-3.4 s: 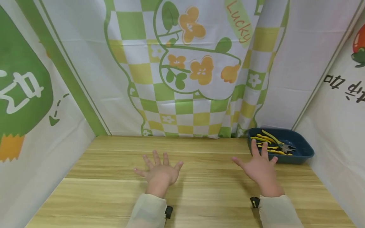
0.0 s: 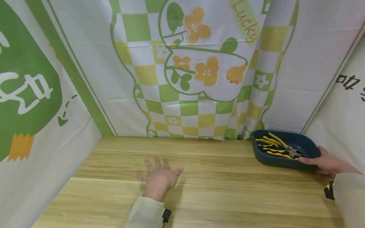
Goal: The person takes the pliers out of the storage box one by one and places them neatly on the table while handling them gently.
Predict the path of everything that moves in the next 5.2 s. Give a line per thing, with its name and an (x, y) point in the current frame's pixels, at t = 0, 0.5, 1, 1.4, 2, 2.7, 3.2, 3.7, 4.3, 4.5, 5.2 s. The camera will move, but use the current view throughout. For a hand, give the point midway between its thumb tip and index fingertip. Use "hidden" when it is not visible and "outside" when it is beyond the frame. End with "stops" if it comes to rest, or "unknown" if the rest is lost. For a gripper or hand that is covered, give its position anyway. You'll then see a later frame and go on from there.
dark blue storage box: (286, 149) (284, 150) (274, 153) (269, 155) (255, 161) (253, 162) (249, 163) (242, 166) (232, 171) (229, 173) (220, 178)
yellow and green pliers: (288, 149) (285, 151) (275, 153) (271, 155) (257, 161) (255, 162) (251, 163) (245, 168) (236, 172) (232, 174) (225, 180)
yellow and black combination pliers: hidden hidden hidden hidden (254, 159) (252, 160) (248, 162) (241, 166) (232, 170) (229, 171) (221, 176)
right hand: (303, 150) (300, 152) (290, 154) (284, 156) (271, 162) (269, 161) (266, 163) (260, 167) (252, 172) (249, 173) (241, 179)

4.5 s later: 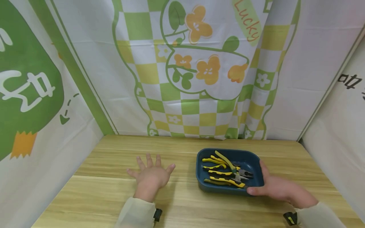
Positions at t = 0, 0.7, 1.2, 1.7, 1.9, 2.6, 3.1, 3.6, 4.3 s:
dark blue storage box: (230, 172) (221, 177) (217, 180) stops
yellow and green pliers: (233, 173) (226, 179) (222, 183) stops
yellow and black combination pliers: (230, 170) (222, 175) (217, 178) stops
right hand: (250, 172) (242, 177) (239, 181) stops

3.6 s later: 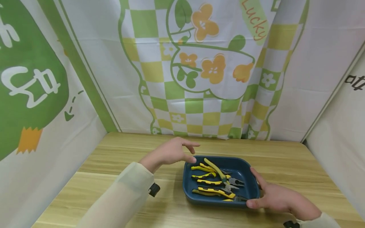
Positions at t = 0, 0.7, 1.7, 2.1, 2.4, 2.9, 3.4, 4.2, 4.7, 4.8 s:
yellow and green pliers: (224, 183) (224, 183) (224, 183) (224, 183) (223, 182) (223, 182) (221, 180) (220, 172) (218, 163) (217, 160)
left hand: (194, 152) (201, 159) (206, 163) (206, 163) (203, 164) (202, 166) (202, 164) (201, 156) (196, 151) (194, 149)

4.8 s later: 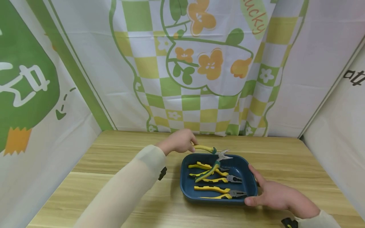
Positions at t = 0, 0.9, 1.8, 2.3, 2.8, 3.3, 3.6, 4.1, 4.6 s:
yellow and green pliers: (214, 158) (190, 142) (153, 157) (148, 166) stops
left hand: (192, 147) (167, 145) (131, 162) (126, 174) (122, 182) (137, 165) (146, 168) (150, 172) (145, 173)

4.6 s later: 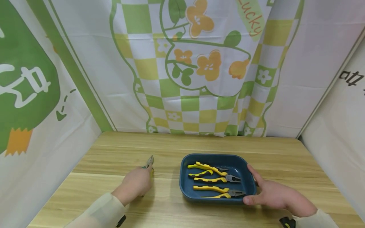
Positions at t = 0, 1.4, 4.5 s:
yellow and green pliers: (148, 168) (137, 169) hidden
left hand: (145, 173) (134, 177) unknown

